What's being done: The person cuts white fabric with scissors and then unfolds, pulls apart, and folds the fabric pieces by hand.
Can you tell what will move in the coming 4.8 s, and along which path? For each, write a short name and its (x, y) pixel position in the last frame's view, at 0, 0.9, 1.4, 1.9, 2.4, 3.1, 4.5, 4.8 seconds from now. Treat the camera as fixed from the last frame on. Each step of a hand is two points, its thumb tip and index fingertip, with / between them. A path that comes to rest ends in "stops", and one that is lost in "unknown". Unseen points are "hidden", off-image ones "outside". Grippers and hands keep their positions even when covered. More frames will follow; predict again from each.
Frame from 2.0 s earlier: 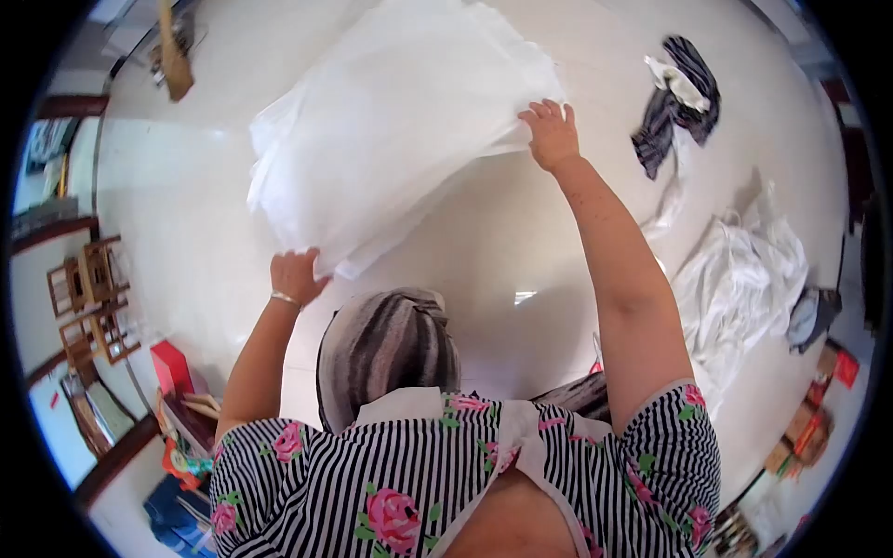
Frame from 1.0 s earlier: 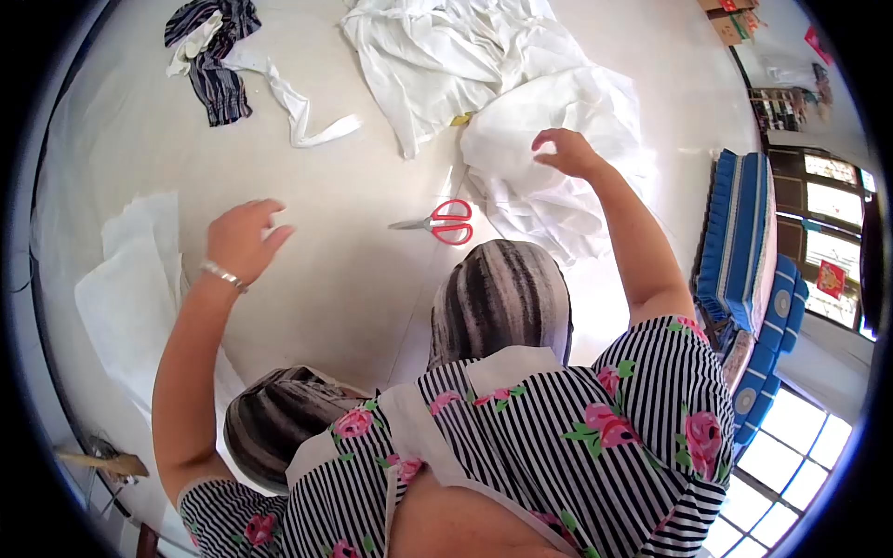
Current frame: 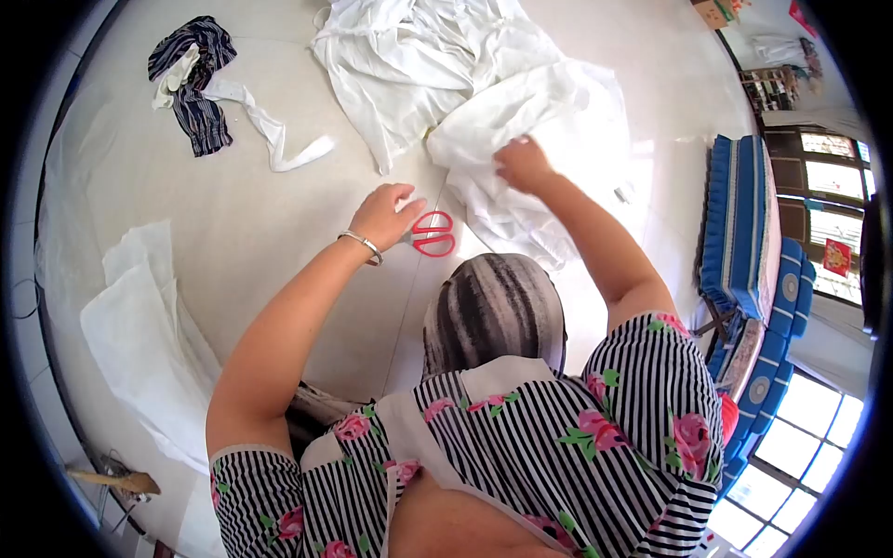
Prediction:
white fabric piece: (509, 128) (373, 173) (309, 202) (287, 216) (47, 284) (121, 422) (102, 396) (102, 396)
white fabric piece: hidden hidden hidden hidden hidden hidden (389, 178) (259, 199)
left hand: (420, 202)/(407, 187) (292, 186)/(289, 179) (315, 238)/(289, 200) (225, 205)/(220, 204) unknown
right hand: (500, 175)/(498, 163) (393, 272)/(399, 268) (435, 224)/(417, 198) (437, 195)/(424, 189) unknown

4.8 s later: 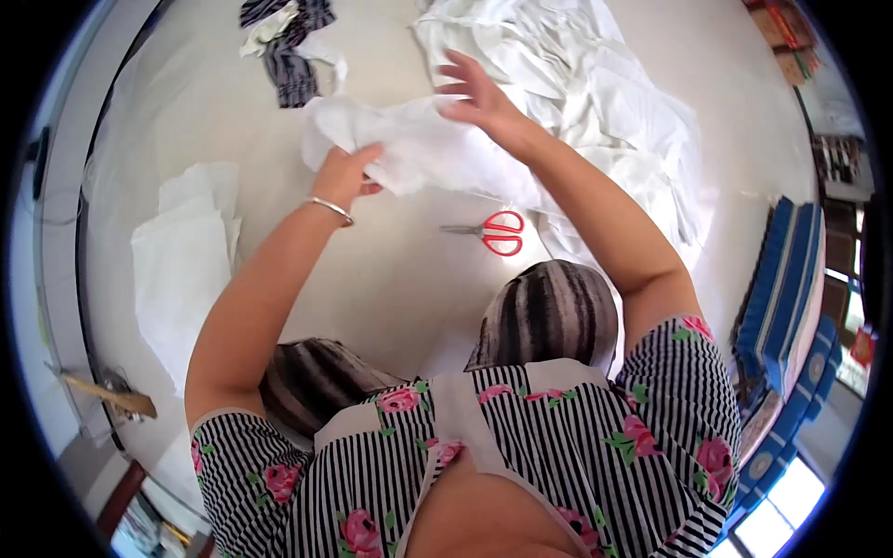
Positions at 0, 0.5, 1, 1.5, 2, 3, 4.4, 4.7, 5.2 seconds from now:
red-handled scissors: (493, 232) (493, 232) (493, 232) (493, 232) (493, 232) (520, 229) (509, 212) (510, 212) (486, 223)
white fabric piece: (416, 146) (273, 111) (125, 366) (195, 299) (189, 315) (204, 293) stops
rounded white fabric piece: hidden hidden (363, 106) (356, 92) (405, 87) (409, 121) stops
left hand: (386, 146)/(382, 149) (160, 118)/(170, 113) (138, 407)/(137, 400) (238, 364)/(235, 364) (200, 388)/(204, 375) (208, 370)/(210, 373) (341, 263)/(348, 266) stops
right hand: (441, 122)/(443, 66) (414, 90)/(420, 96) (313, 98)/(288, 87) (365, 111)/(351, 113) (428, 158)/(417, 152) (541, 227)/(541, 215) (530, 221)/(529, 208) (528, 218)/(528, 206) (501, 234)/(500, 225)

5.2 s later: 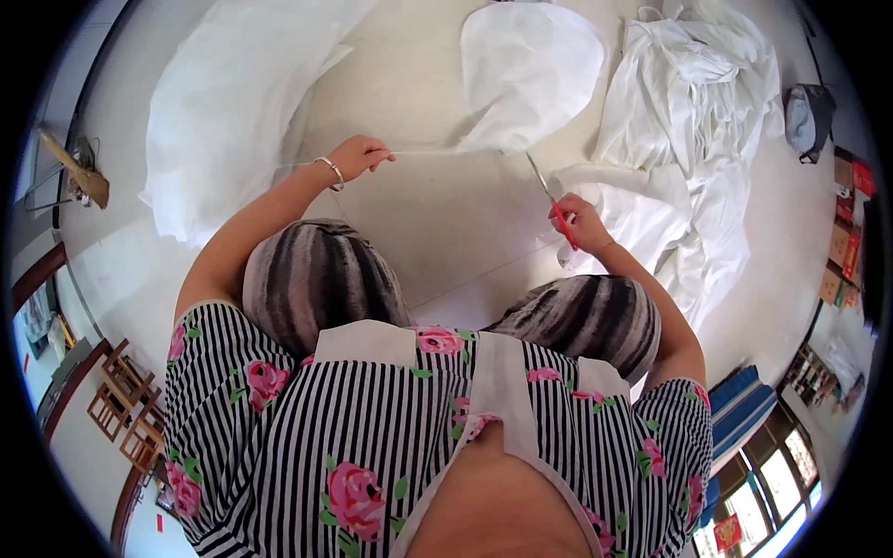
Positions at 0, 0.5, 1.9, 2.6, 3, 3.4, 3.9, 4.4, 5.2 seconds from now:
red-handled scissors: (554, 206) (488, 187) (568, 142) (625, 84) (625, 67) (665, 42) (678, 54) (677, 81) (498, 88)
rounded white fabric piece: (530, 73) (530, 73) (529, 69) (534, 41) (545, 29) (569, 27) (536, 22) outside outside
squarish white fabric piece: (614, 216) (614, 216) (614, 216) (614, 216) (614, 216) (614, 216) (619, 210) (493, 136) (493, 136)
left hand: (389, 154)/(390, 162) (394, 151)/(392, 158) (493, 129)/(489, 136) (465, 41)/(473, 49) (503, 52)/(516, 59) (505, 57)/(512, 59) outside outside outside
right hand: (553, 223)/(555, 215) (485, 186)/(485, 218) (555, 127)/(545, 137) (599, 73)/(597, 79) (573, 61)/(614, 62) (641, 43)/(648, 44) (641, 56)/(649, 53) (664, 78)/(638, 68) (507, 59)/(474, 111)

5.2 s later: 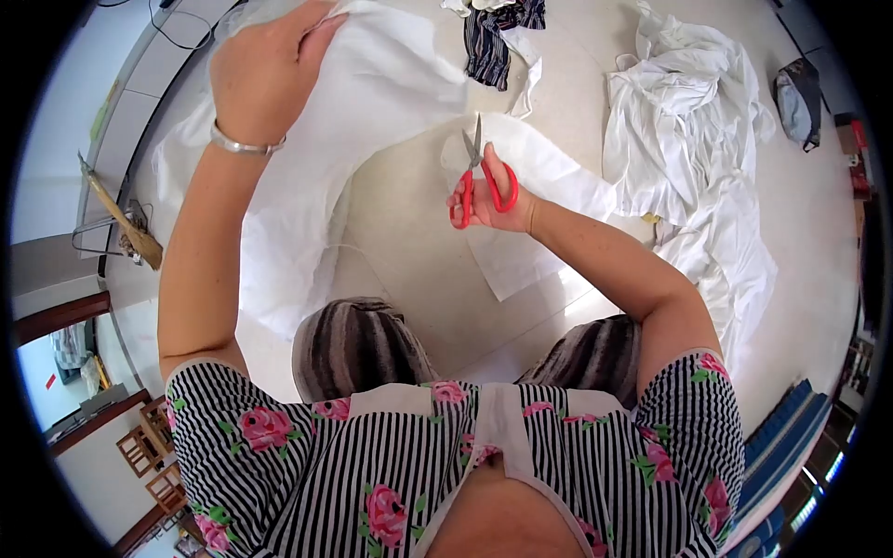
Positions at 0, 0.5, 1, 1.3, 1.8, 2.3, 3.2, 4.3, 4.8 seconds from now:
red-handled scissors: (480, 173) (536, 151) (547, 146) (566, 157) (559, 191) (562, 155) (568, 204) (629, 43) (613, 88)
rounded white fabric piece: (356, 98) (255, 150) (270, 229) (253, 242) (209, 240) (271, 211) (227, 226) (227, 226) hidden
squarish white fabric piece: (533, 202) (533, 202) (533, 202) (533, 202) (533, 202) (470, 202) (472, 243) (443, 152) (241, 182)
left hand: (339, 22)/(328, 12) (122, 131)/(120, 141) (201, 280)/(206, 285) (218, 270)/(231, 282) (145, 210)/(155, 202) (212, 269)/(209, 281) (455, 222)/(463, 220) (336, 143)/(346, 151) (174, 285)/(180, 269)
right hand: (489, 145)/(469, 194) (529, 127)/(526, 151) (528, 130)/(527, 158) (533, 181)/(557, 160) (561, 202)/(562, 185) (548, 176)/(548, 164) (541, 242)/(538, 228) (588, 50)/(602, 51) (576, 89)/(582, 98)

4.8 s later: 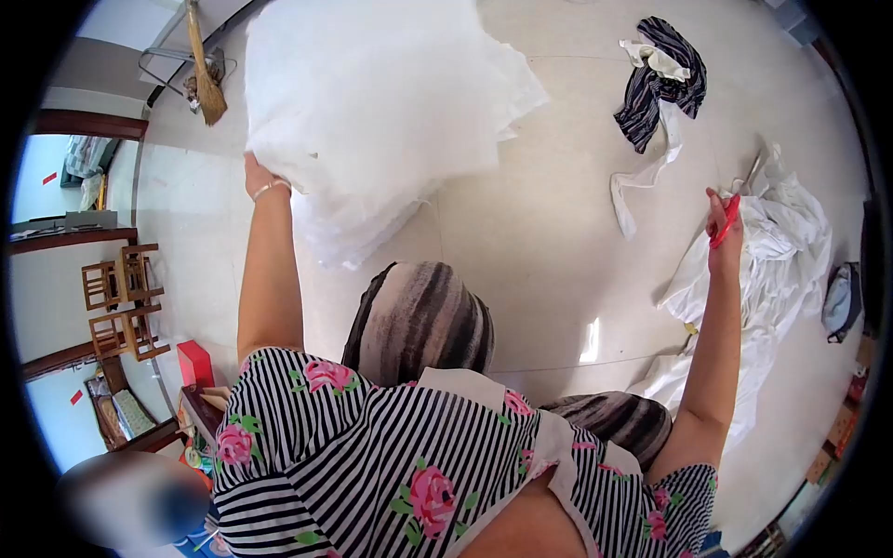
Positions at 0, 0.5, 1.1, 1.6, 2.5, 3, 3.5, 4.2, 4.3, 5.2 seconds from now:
red-handled scissors: (731, 209) (616, 252) (584, 244) (619, 299) (593, 334) stops
squarish white fabric piece: (374, 91) (392, 121) (615, 146) stops
large white cloth: hidden hidden (700, 400) (700, 400) (725, 388) (671, 279) (612, 244) (655, 228) (686, 208) (772, 287)
left hand: (249, 149)/(263, 137) (330, 229)/(316, 227) (492, 192)/(504, 160) (627, 310)/(621, 307) (685, 348)/(713, 315) (642, 69)/(655, 85) (562, 77)/(565, 62) (742, 149)/(752, 155) (760, 80)/(770, 81) (698, 25)/(711, 22)
right hand: (714, 198)/(714, 206) (614, 262)/(619, 253) (596, 266)/(599, 251) (673, 307)/(668, 298) (776, 332)/(776, 326) (716, 363)/(741, 359) (651, 324)/(655, 316) (704, 364)/(711, 358) (720, 387)/(724, 383) outside

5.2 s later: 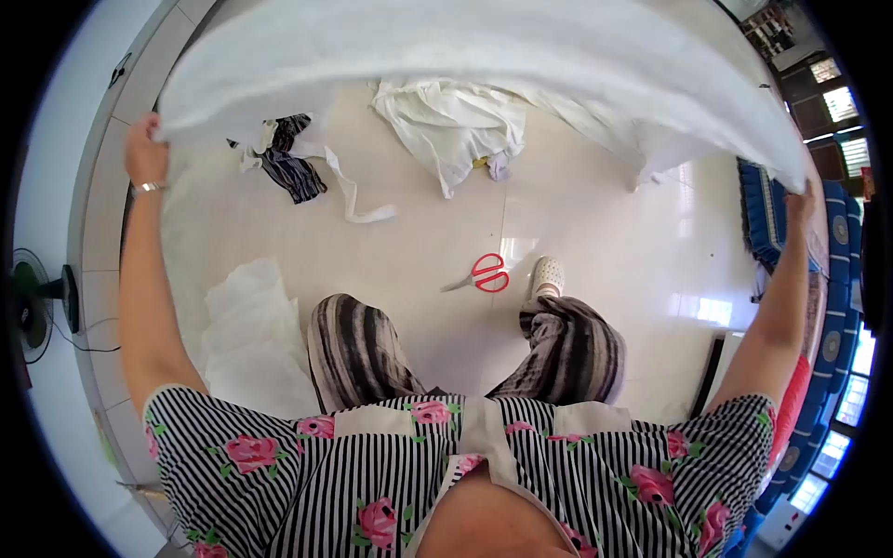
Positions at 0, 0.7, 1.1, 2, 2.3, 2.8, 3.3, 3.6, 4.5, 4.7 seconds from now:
red-handled scissors: (480, 275) (480, 275) (480, 275) (516, 103) (519, 120) (563, 119) (629, 102) (520, 195) (530, 222) (513, 243)
large white cloth: (474, 49) (478, 173) (468, 173) (455, 190) (437, 196) (407, 184) (408, 157) (424, 166) (405, 183) (405, 183)
left hand: (161, 137)/(156, 123) (379, 258)/(379, 249) (320, 180)/(324, 193) (364, 126)/(366, 117) (335, 134)/(330, 132) (235, 136)/(229, 144) (268, 230)/(258, 225) (287, 223)/(282, 224) (355, 268)/(355, 288) (404, 237)/(400, 250)
right hand: (796, 182)/(803, 170) (714, 225)/(712, 225) (496, 271)/(490, 256) (524, 114)/(529, 100) (525, 129)/(525, 112) (552, 119)/(551, 106) (607, 107)/(614, 111) (527, 201)/(528, 182) (519, 225)/(520, 232) (497, 249)/(499, 250)

